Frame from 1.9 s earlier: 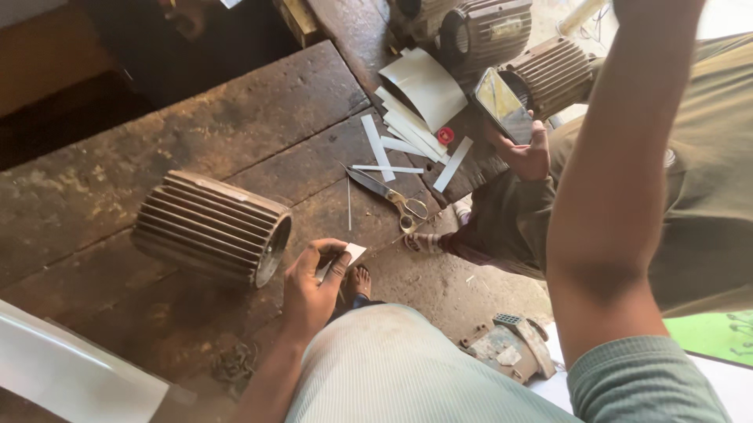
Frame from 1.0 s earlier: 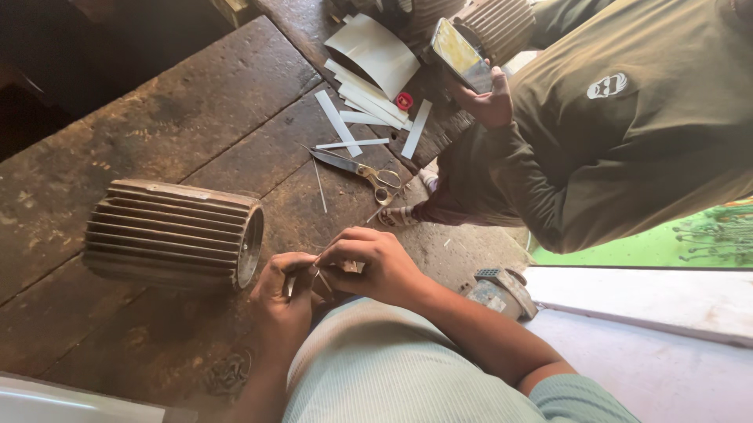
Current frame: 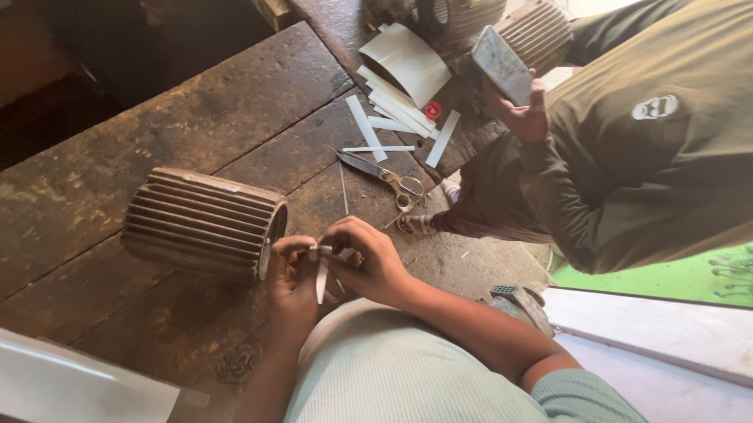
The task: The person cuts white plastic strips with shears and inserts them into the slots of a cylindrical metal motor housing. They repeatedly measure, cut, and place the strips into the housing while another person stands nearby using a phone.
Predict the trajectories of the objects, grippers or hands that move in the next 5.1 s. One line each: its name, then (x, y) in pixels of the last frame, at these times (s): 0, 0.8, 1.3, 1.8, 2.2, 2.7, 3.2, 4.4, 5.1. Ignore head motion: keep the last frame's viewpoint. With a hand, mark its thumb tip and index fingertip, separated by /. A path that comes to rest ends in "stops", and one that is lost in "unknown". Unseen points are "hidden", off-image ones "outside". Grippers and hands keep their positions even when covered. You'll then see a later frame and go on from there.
brass-handled shears: (387, 177) (387, 177) (387, 177) (387, 177) (387, 177) (387, 177) (387, 177) (379, 190) (370, 194)
white plastic strip: (322, 273) (355, 254) (335, 264) (339, 264) (344, 262) (351, 262) (368, 268) (311, 216) (313, 214)
left hand: (319, 257)/(314, 247) (352, 257)/(346, 250) (322, 275)/(303, 264) (336, 266)/(332, 254) (340, 262)/(335, 254) (343, 256)/(340, 245) (349, 249)/(346, 245) (348, 238)/(345, 217) (351, 235)/(345, 213)
right hand: (328, 259)/(331, 246) (363, 258)/(365, 249) (358, 263)/(347, 244) (352, 262)/(351, 249) (356, 271)/(353, 258) (354, 251)/(360, 245) (366, 249)/(361, 242) (374, 195)/(369, 182) (357, 196)/(355, 189)

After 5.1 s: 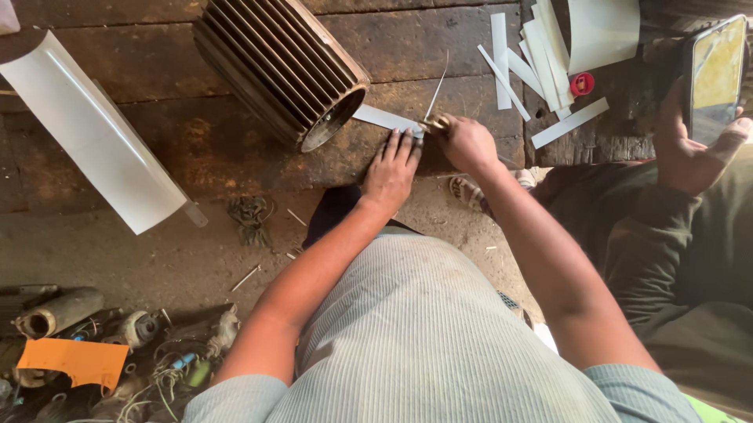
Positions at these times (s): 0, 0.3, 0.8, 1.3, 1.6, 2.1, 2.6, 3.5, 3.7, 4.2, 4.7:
brass-handled shears: (453, 135) (461, 144) (464, 160) (498, 160) (498, 131) (458, 154) (463, 142) (470, 120) stops
white plastic strip: (387, 120) (388, 118) (409, 115) (450, 178) (434, 151) (381, 136) (385, 124) (431, 102) (444, 145) (351, 184) (344, 146)
left hand: (409, 163)/(417, 138) (412, 156)/(418, 141) (436, 141)/(437, 146) (446, 137)/(442, 135) (450, 112)/(444, 111) (418, 164)/(422, 147) (416, 170)/(422, 147) (414, 147)/(408, 138) (419, 196)/(413, 180) (346, 176)/(346, 169) (306, 169)/(306, 167)
right hand: (440, 129)/(442, 121) (446, 136)/(444, 123) (452, 132)/(448, 141) (460, 143)/(461, 134) (466, 135)/(477, 125) (443, 147)/(449, 136) (446, 141)/(442, 125) (456, 129)/(445, 124) (459, 123)/(447, 103) (360, 182)/(360, 168) (335, 150)/(344, 136)

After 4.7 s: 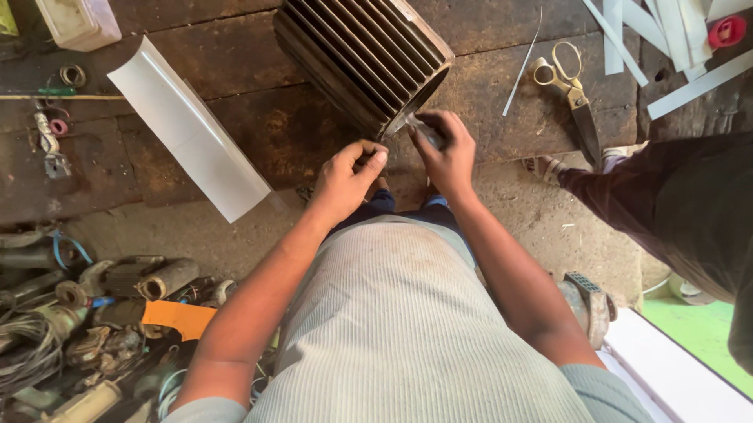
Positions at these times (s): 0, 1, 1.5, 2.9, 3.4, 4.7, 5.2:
finned metal motor housing: (364, 56) (364, 56) (364, 56) (384, 60) (408, 45) (398, 48) (378, 59)
white plastic strip: (421, 128) hidden hidden hidden (376, 100) (359, 103) hidden
left hand: (384, 155)/(382, 153) (369, 171)/(367, 165) (359, 156)/(351, 151) (349, 135)/(351, 129) (364, 108)/(371, 107) (358, 122)/(359, 117) (302, 70)/(313, 60)
right hand: (412, 133)/(421, 117) (406, 122)/(412, 110) (411, 125)/(419, 115) outside outside outside (464, 69)/(436, 81)

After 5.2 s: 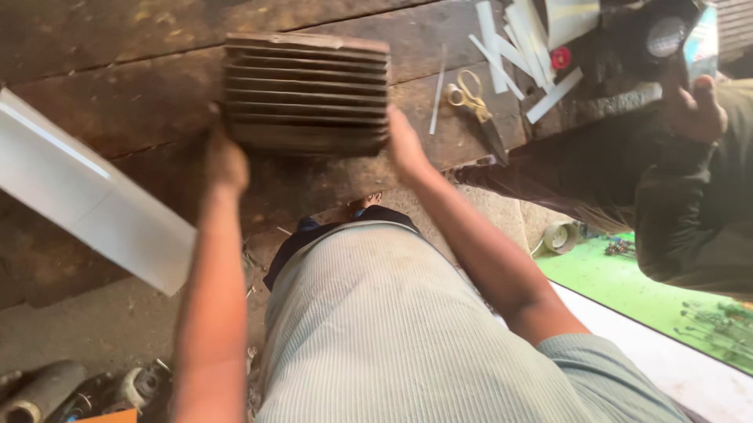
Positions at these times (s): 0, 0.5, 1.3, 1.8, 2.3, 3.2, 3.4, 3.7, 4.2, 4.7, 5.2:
finned metal motor housing: (306, 94) (313, 78) stops
white plastic strip: (492, 47) (492, 47) (514, 140) (510, 197) (498, 190) (460, 185) (453, 177) (462, 194) (452, 208) (460, 196) (395, 133)
left hand: (217, 110)/(222, 99) (325, 81)/(308, 44) (441, 171)/(437, 160) (480, 189)/(483, 180) (475, 181)/(475, 170) (442, 191)/(432, 167) (413, 184)/(399, 165) (445, 192)/(450, 177) (434, 196)/(438, 191) (450, 191)/(443, 185) (465, 105)/(461, 107)
right hand: (386, 97)/(358, 110) (500, 105)/(500, 83) (526, 147)/(527, 141) (494, 199)/(496, 188) (481, 180)/(488, 170) (458, 190)/(464, 168) (480, 176)/(484, 156) (458, 197)/(463, 184) (444, 203)/(452, 197) (458, 195)/(463, 187) (474, 115)/(491, 97)

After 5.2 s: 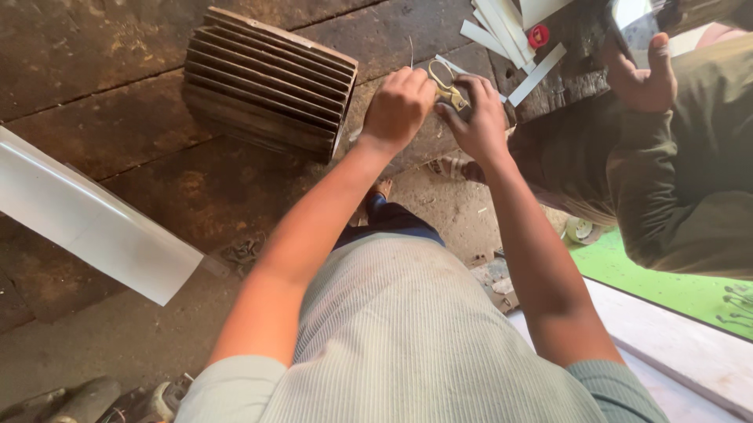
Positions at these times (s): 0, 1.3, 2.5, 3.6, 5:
white plastic strip: (359, 132) (388, 97) (375, 98) (380, 105) (339, 146)
left hand: (431, 97)/(427, 99) (420, 129)/(422, 120) (430, 105)/(430, 109) (418, 135)/(423, 126) (328, 177)/(324, 170)
right hand: (441, 106)/(456, 86) (440, 104)/(437, 96) (452, 108)/(458, 105) (436, 109)/(436, 91) (342, 153)/(343, 141)

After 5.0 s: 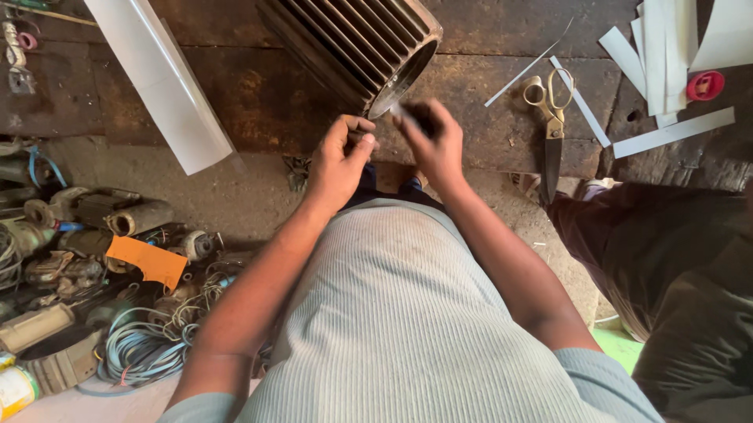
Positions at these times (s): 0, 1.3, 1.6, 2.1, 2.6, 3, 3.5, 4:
finned metal motor housing: (353, 45) (353, 45) (353, 45) (353, 45) (355, 48) (348, 45) (402, 39) (409, 44)
white plastic strip: (398, 113) (405, 107) (395, 94) (404, 97) (385, 92) (371, 87) (353, 82) (360, 86)
left hand: (369, 139)/(369, 130) (347, 150)/(348, 144) (349, 147)/(350, 139) (324, 117)/(324, 111) (284, 17)/outside (270, 68)/(265, 53) (341, 96)/(350, 93) (354, 92)/(362, 103)
right hand: (397, 121)/(405, 109) (395, 112)/(410, 97) (397, 107)/(405, 99) (407, 109)/(414, 102) (398, 100)/(408, 91) (469, 29)/(452, 33) outside outside

